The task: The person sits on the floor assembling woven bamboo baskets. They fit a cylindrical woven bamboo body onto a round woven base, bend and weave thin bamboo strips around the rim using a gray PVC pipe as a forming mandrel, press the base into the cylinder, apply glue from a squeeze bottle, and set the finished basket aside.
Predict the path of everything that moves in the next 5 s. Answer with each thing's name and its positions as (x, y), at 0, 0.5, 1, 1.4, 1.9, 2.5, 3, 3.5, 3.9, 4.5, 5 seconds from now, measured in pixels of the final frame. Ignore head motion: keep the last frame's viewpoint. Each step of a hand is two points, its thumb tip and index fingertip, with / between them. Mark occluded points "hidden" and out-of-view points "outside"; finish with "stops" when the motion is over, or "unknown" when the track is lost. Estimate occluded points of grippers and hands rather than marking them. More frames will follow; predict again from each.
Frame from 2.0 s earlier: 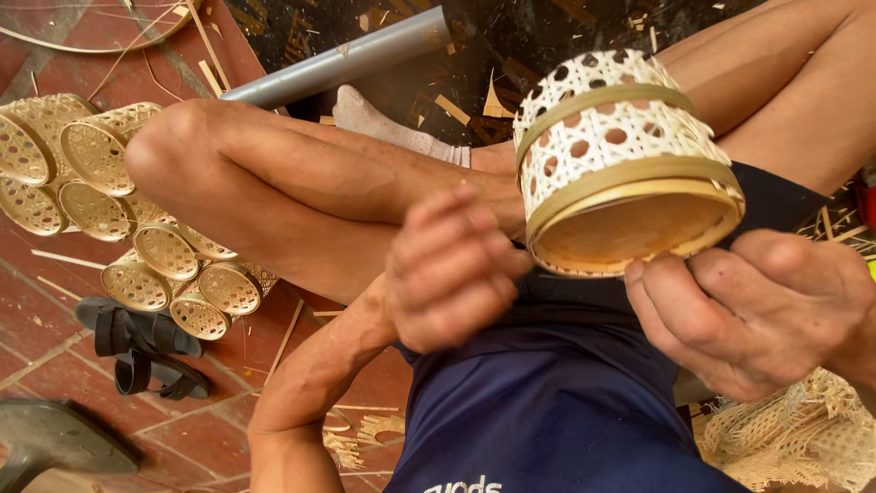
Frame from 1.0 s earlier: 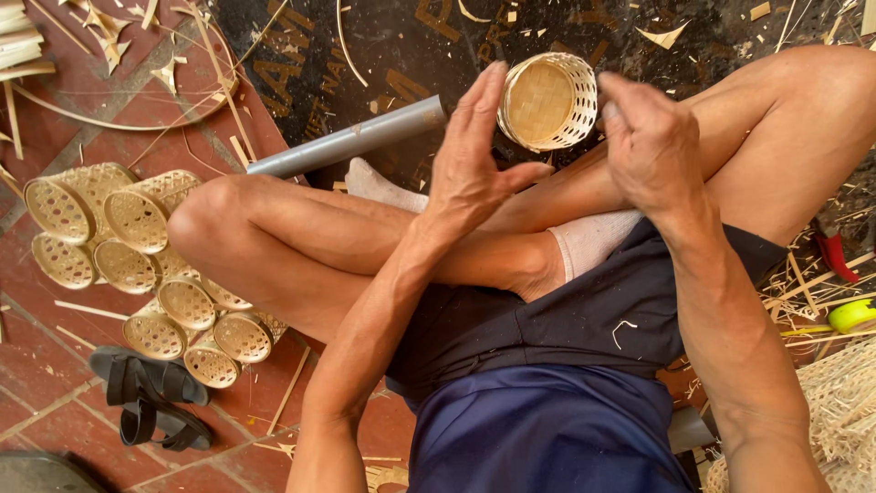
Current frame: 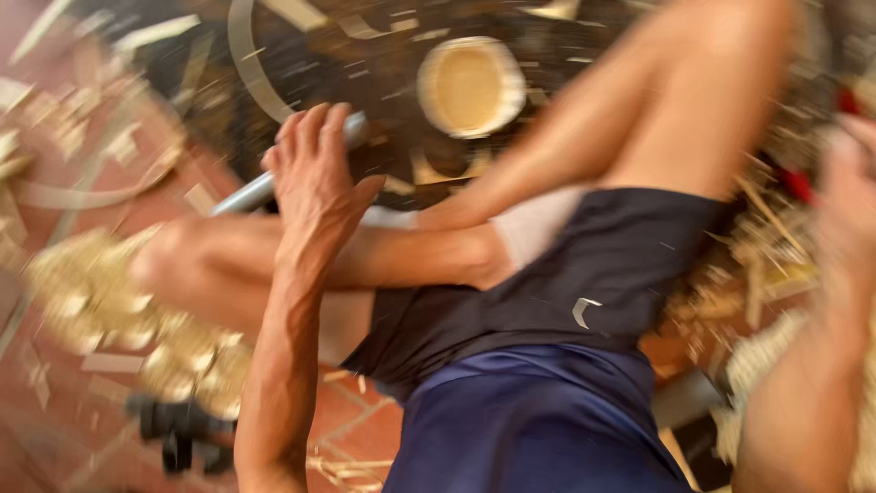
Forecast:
woven bamboo basket with green band: (471, 88) (471, 88) (499, 110) (487, 124) (494, 113) (509, 102) (507, 102) (505, 85) (498, 84) (502, 95) (501, 80)
gray PVC pipe: (287, 170) (440, 201) (541, 38) (522, 72) (417, 56) (474, 122) (459, 113) (456, 132) (455, 109) (445, 106) (460, 125)
left hand: (373, 189)/(339, 117) (452, 224)/(437, 177) (513, 181)/(481, 74) (507, 196)/(467, 98) (502, 185)/(460, 83) (511, 139)/(476, 79) (514, 140)/(476, 66) (514, 143)/(461, 48) (508, 146)/(455, 44) (508, 138)/(459, 47) (508, 144)/(458, 38)
right hand: (823, 165)/(816, 147) (566, 241)/(529, 86) (639, 116)/(617, 23) (673, 189)/(625, 154) (524, 78)/(522, 103) (609, 128)/(563, 114) (571, 93)/(536, 63) (567, 109)/(557, 115) (548, 57)/(528, 74) (504, 108)/(508, 93) (499, 46)/(486, 68)

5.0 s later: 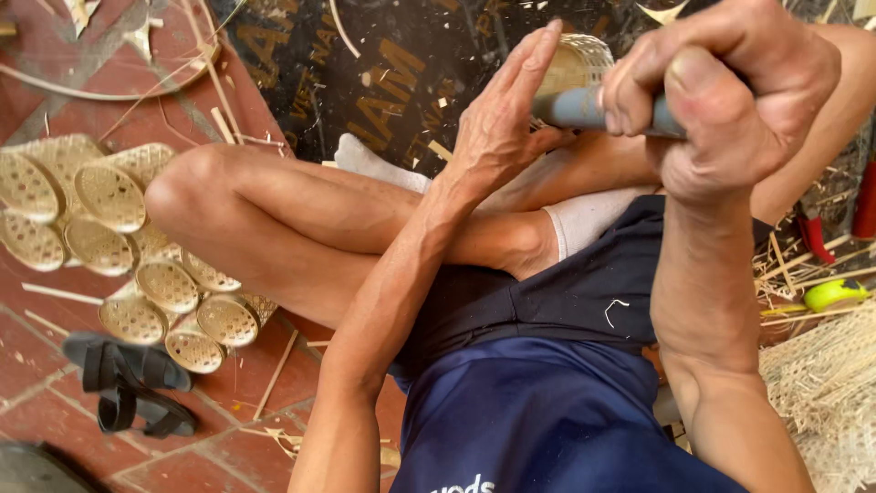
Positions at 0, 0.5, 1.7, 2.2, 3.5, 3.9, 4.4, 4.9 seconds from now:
woven bamboo basket with green band: (575, 75) (544, 88) (446, 64) (495, 138) (508, 271) (516, 231) (531, 215) (527, 216)
gray PVC pipe: (602, 110) (594, 95) outside (587, 56) hidden (525, 104) stops
left hand: (562, 142)/(552, 21) (547, 154)/(533, 44) (359, 117)/(427, 64) (401, 142)/(462, 109) (498, 328)/(501, 312) (487, 291)/(475, 264) (485, 235)/(477, 211) (488, 255)/(475, 198)
right hand: (686, 35)/(649, 56) (683, 69)/(647, 87) outside outside (544, 323)/(549, 304) (554, 250)/(571, 232) (566, 210)/(571, 177) (557, 245)/(571, 177)

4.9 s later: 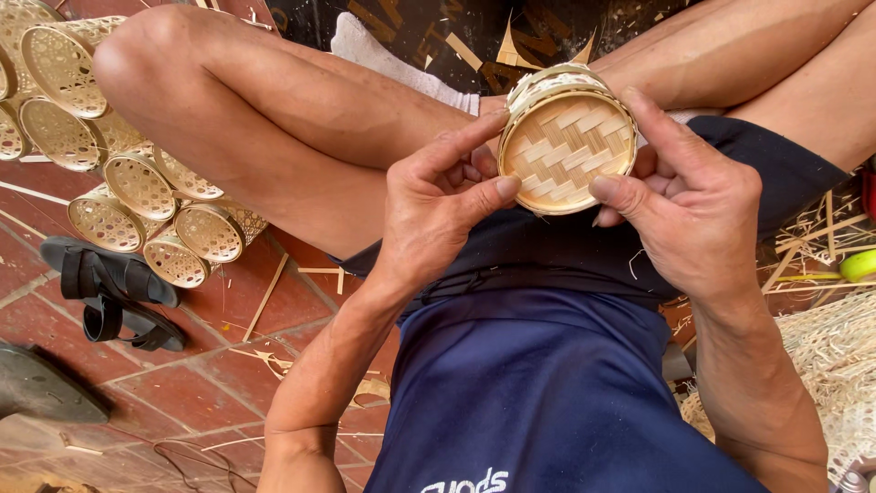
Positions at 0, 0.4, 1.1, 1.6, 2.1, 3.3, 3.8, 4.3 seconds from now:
woven bamboo basket with green band: (567, 141) (580, 135) (573, 99) outside outside outside outside outside
left hand: (514, 185)/(506, 114) (497, 175)/(499, 128) (589, 185)/outside (593, 74)/outside (572, 40)/outside (597, 14)/outside outside (594, 11)/outside
right hand: (597, 181)/(630, 95) (621, 177)/(659, 100) (661, 119)/(683, 21) outside outside outside outside outside

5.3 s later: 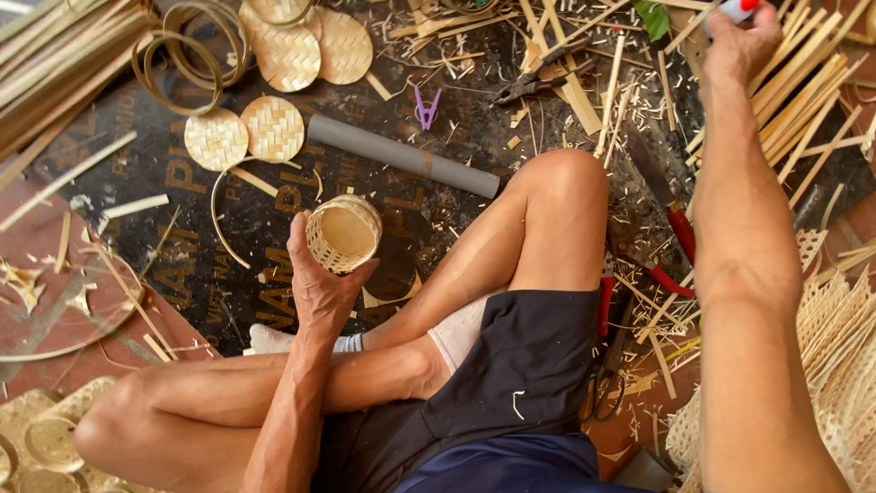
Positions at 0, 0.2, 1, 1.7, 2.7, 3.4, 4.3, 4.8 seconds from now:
woven bamboo basket with green band: (344, 234) (347, 231) (272, 240) (318, 304) (343, 290) (340, 278) (367, 298) (385, 302)
glue squeeze bottle with red nozzle: (732, 12) outside (416, 179) (308, 319) hidden (355, 266) hidden hidden
left hand: (373, 263)/(299, 216) (379, 259)/(302, 212) (339, 250)/(187, 266) (362, 314)/(245, 321) (358, 299)/(287, 308) (390, 298)/(279, 280) (426, 338)/(303, 268) (434, 340)/(331, 265)
right hand: outside outside (375, 250)/(354, 186) (361, 325)/(293, 327) (386, 312)/(322, 299) (367, 266)/(339, 268) (392, 301)/(370, 283) (401, 291)/(392, 278)

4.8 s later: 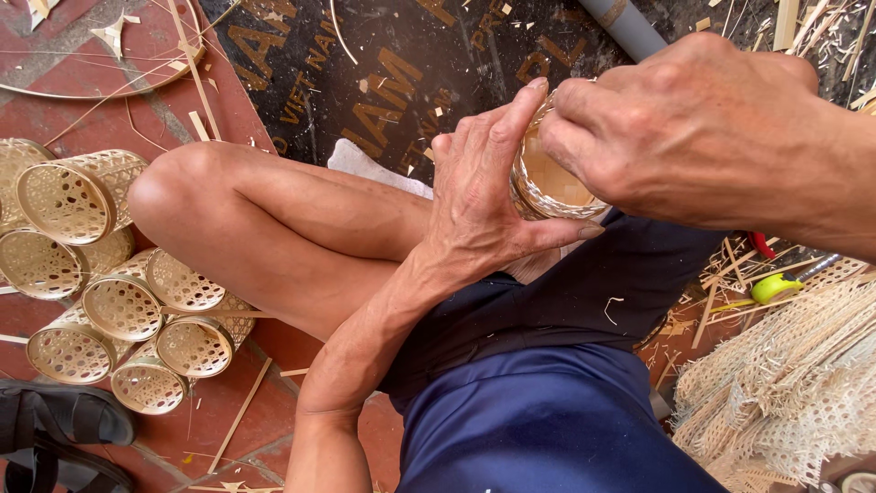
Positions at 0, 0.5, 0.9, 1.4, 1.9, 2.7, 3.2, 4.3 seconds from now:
woven bamboo basket with green band: (564, 157) (558, 165) (537, 128) (463, 69) (479, 78) (480, 81) (536, 115) (546, 129)
glue squeeze bottle with red nozzle: hidden hidden (592, 122) (650, 93) (637, 104) (589, 180) (596, 105) (592, 145)
left hand: (586, 224)/(535, 81) (575, 236)/(531, 92) (553, 205)/(467, 66) (375, 87)/(437, 45) (396, 108)/(445, 53) (376, 104)/(473, 71) (464, 137)/(546, 107) (471, 146)/(555, 125)
right hand: (597, 148)/(596, 127) (592, 159)/(606, 144) (638, 149)/(651, 103) (646, 130)/(671, 57) (632, 135)/(645, 81) (594, 214)/(593, 147) (585, 122)/(606, 64) (580, 165)/(604, 110)

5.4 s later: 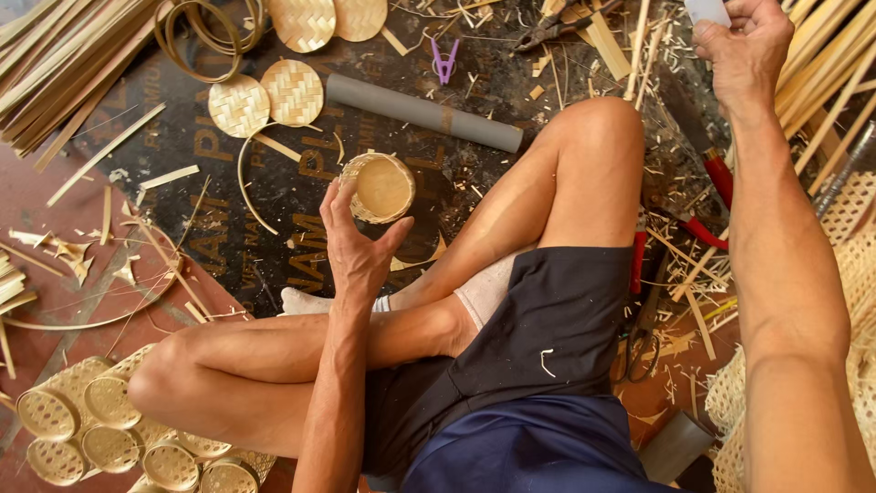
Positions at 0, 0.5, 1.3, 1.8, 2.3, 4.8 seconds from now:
woven bamboo basket with green band: (376, 188) (395, 169) (418, 182) (421, 179) (418, 177) (413, 210)
left hand: (399, 219)/(351, 185) (380, 195)/(336, 163) (387, 175)/(393, 177) (404, 193)/(392, 186) (392, 181)/(389, 185) (367, 191)/(372, 174)
right hand: (698, 9)/outside (497, 80)/(493, 62) (407, 146)/(414, 147) (431, 177)/(423, 155) (433, 181)/(433, 166) unknown

